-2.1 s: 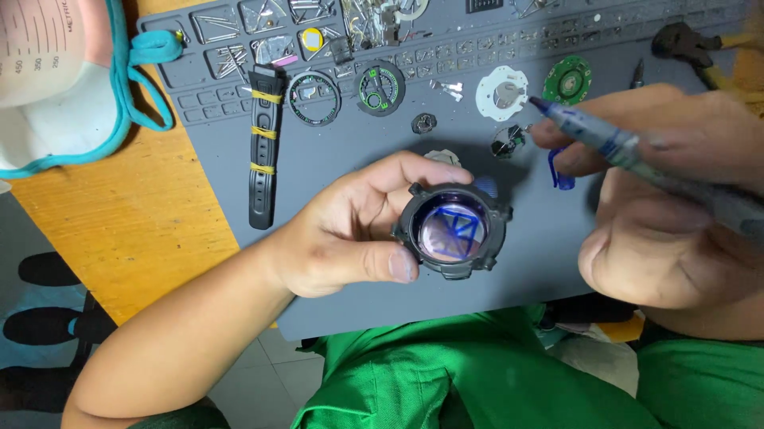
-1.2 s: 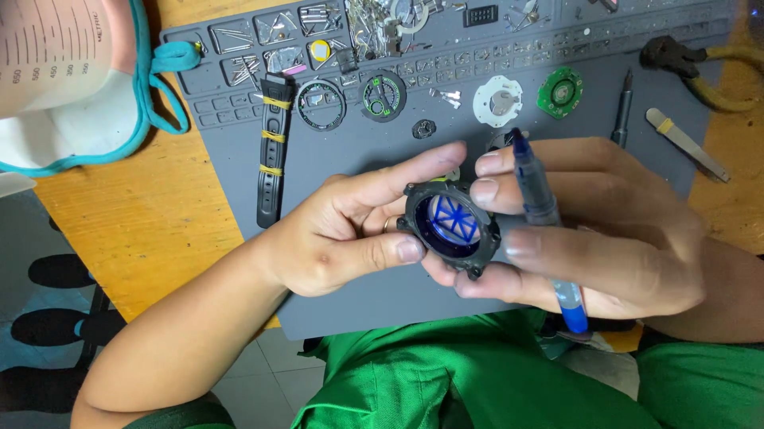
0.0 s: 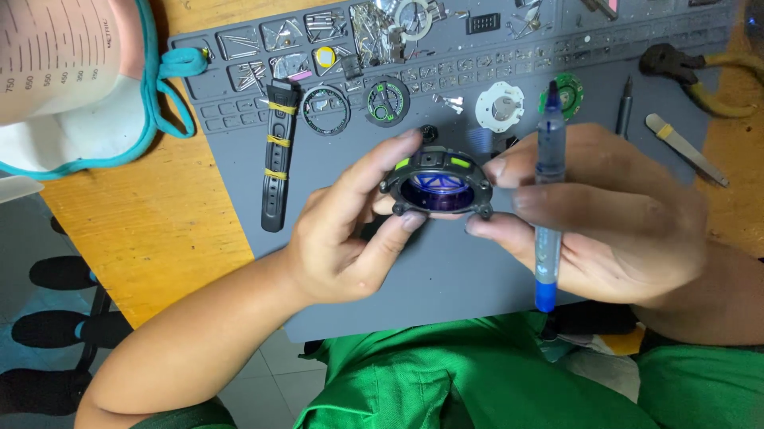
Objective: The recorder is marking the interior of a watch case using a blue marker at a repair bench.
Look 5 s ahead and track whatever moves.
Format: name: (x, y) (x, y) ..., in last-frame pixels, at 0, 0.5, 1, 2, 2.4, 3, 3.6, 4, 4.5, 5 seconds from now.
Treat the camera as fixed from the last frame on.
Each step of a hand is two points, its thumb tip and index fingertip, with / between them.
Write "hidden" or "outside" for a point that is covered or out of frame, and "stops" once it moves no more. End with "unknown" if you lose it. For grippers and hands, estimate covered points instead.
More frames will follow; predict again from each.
black watch case with green accents: (437, 185) (439, 196) (423, 180) (445, 150) (457, 156) (468, 169) stops
blue and silver marker: (549, 198) (555, 216) (515, 179) (558, 158) outside (662, 255) (645, 253) (636, 252) (645, 242) (632, 242)
left hand: (412, 214)/(401, 139) (413, 219)/(413, 146) (409, 216)/(386, 150) (452, 223)/(396, 107) (450, 218)/(442, 89) (468, 219)/(457, 110) (473, 218)/(460, 116) (471, 215)/(460, 118) (472, 208)/(461, 118) (472, 208)/(464, 118)
right hand: (480, 233)/(524, 198) (484, 252)/(522, 220) (455, 195)/(489, 160) (492, 153)/(533, 122) (638, 209)/(636, 137) (553, 234)/(550, 182) (537, 224)/(538, 175) (532, 225)/(534, 183) (539, 212)/(539, 169) (532, 215)/(530, 179)

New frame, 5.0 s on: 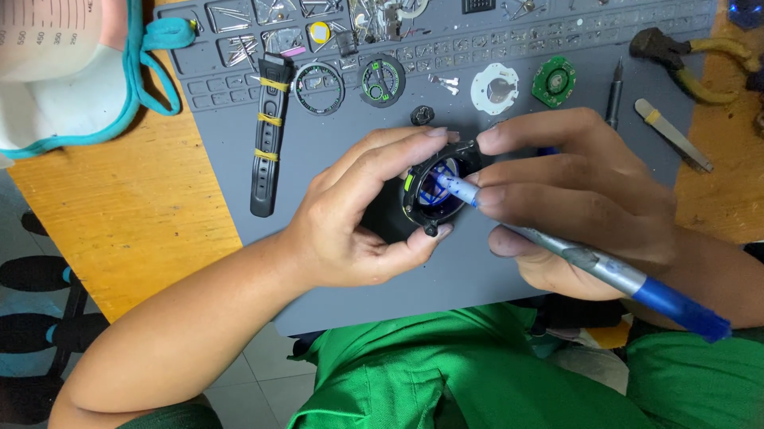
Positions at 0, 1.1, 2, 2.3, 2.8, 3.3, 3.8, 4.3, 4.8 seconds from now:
black watch case with green accents: (439, 186) (434, 189) (436, 179) (439, 176) (439, 184) (428, 201) (421, 200) (416, 200) (417, 209)
blue and silver marker: (579, 254) (570, 259) (573, 253) (574, 256) (586, 259) (596, 266) (602, 242) (602, 240) (578, 255)
left hand: (445, 221)/(435, 140) (438, 232)/(436, 136) (426, 227)/(436, 131) (428, 225)/(440, 127) (423, 229)/(446, 131) (405, 225)/(457, 151) (387, 198)/(452, 153) (380, 178)/(456, 176) (387, 175)/(449, 204)
right hand: (495, 228)/(492, 197) (482, 243)/(482, 207) (486, 232)/(477, 200) (485, 231)/(480, 204) (496, 234)/(488, 202) (495, 240)/(493, 211) (506, 222)/(498, 186) (503, 217)/(493, 186) (493, 235)/(479, 202)

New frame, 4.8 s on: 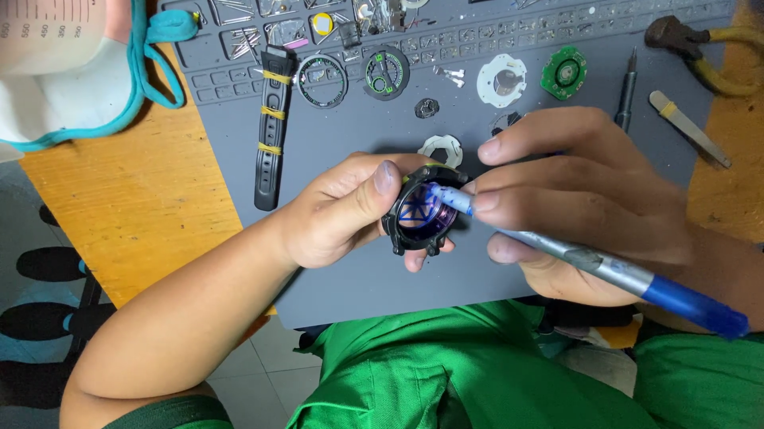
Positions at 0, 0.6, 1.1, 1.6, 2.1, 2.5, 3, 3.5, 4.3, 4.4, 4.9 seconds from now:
black watch case with green accents: (425, 209) (427, 208) (431, 202) (431, 199) (428, 191) (420, 186) (418, 185) (420, 185) (422, 186) (422, 185) (429, 204)
blue and silver marker: (587, 259) (578, 261) (564, 274) (564, 281) (568, 287) (578, 280) (592, 266) (587, 280) (598, 254) stops
left hand: (395, 175)/(457, 204) (401, 171)/(446, 220) (401, 180)/(442, 215) (401, 178)/(452, 202) (392, 169)/(464, 176) (381, 158)/(462, 169) (377, 156)/(463, 161) (381, 162)/(463, 159) (382, 162)/(469, 158) (382, 161)/(466, 153) (396, 175)/(465, 202)
right hand: (501, 237)/(487, 203) (491, 241)/(479, 211) (478, 254)/(470, 225) (478, 269)/(469, 230) (470, 266)/(469, 239) (478, 262)/(473, 229) (493, 244)/(489, 215) (480, 262)/(479, 224) (504, 245)/(496, 210) (504, 245)/(496, 210) (502, 228)/(500, 187)

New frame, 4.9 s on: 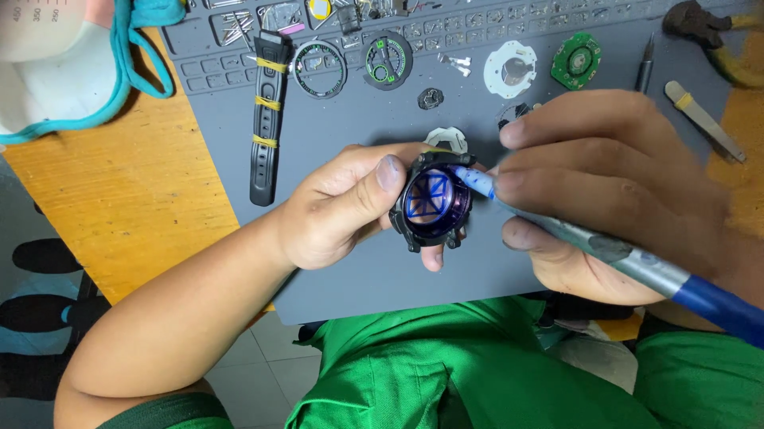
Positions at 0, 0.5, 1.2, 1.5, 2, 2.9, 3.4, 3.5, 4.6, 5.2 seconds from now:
black watch case with green accents: (432, 200) (433, 202) (431, 201) (431, 201) (431, 204) (430, 202) (432, 202) (432, 202) (438, 192) (443, 188)
blue and silver marker: (612, 249) (611, 255) (610, 268) (611, 267) (614, 258) (614, 263) (613, 263) (613, 267) (608, 264) (603, 269)
left hand: (397, 171)/(469, 198) (400, 176)/(470, 176) (396, 172)/(465, 197) (397, 175)/(470, 182) (400, 181)/(471, 177) (397, 192)/(464, 163) (400, 195)/(460, 156) (401, 196)/(461, 155) (402, 199)/(455, 138) (405, 196)/(463, 133)
right hand: (509, 226)/(508, 183) (511, 237)/(514, 200) (506, 242)/(502, 202) (510, 248)/(500, 205) (515, 239)/(506, 207) (523, 244)/(511, 218) (527, 252)/(511, 222) (526, 251)/(508, 222) (532, 253)/(510, 223) (518, 249)/(499, 227)

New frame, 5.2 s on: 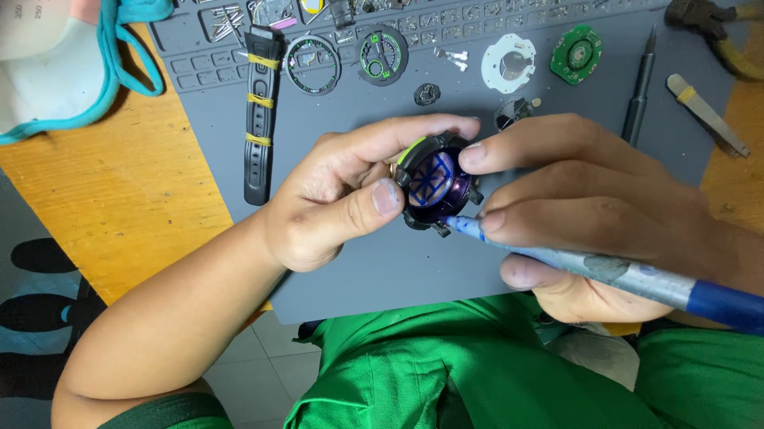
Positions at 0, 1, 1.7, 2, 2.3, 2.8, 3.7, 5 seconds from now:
black watch case with green accents: (437, 182) (437, 183) (438, 183) (433, 195) (433, 191) (438, 187) (442, 188) (446, 199)
blue and silver marker: (606, 268) (605, 257) (593, 274) (595, 269) (587, 278) (575, 271) (577, 272) outside
left hand: (397, 191)/(459, 123) (399, 196)/(461, 126) (390, 191)/(463, 126) (383, 181)/(463, 137) (384, 182)/(457, 136) (387, 180)/(463, 134) (390, 181)/(461, 134) (392, 213)/(477, 117)
right hand: (517, 246)/(497, 223) (516, 251)/(494, 220) (498, 268)/(491, 228) (505, 260)/(492, 210) (504, 269)/(488, 210) (490, 246)/(481, 210) (472, 252)/(468, 211) (682, 273)/(659, 189)

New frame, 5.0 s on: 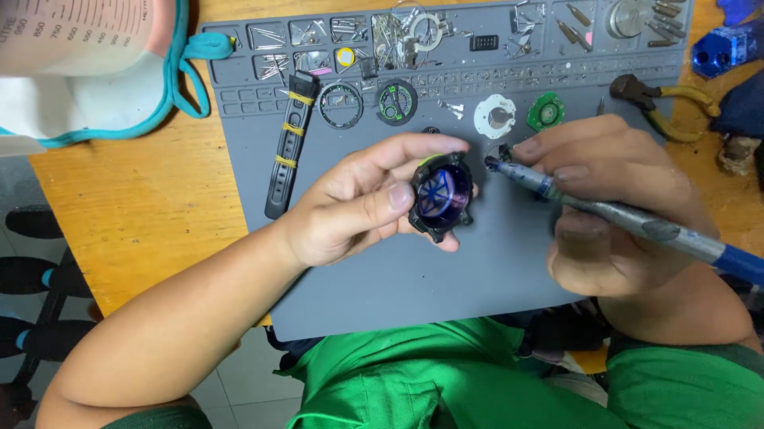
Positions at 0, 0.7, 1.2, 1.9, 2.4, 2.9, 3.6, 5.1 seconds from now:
black watch case with green accents: (442, 195) (430, 193) (429, 190) (410, 173) (411, 163) (397, 137) (391, 131) (414, 148)
blue and silver marker: (628, 217) (617, 207) (623, 213) (623, 195) (610, 181) (611, 217) (527, 237) (610, 200)
left hand: (409, 197)/(460, 148) (437, 238)/(427, 152) (435, 226)/(423, 173) (400, 193)/(403, 135) (397, 172)/(413, 122) (372, 158)/(371, 104) (373, 157)/(352, 108) (384, 165)/(406, 97)
right hand: (578, 220)/(563, 180) (573, 208)/(562, 170) (572, 200)/(565, 168) (568, 184)/(559, 151) (556, 166)/(547, 138) (538, 200)/(538, 169) (472, 201)/(477, 190) (524, 184)/(527, 158)

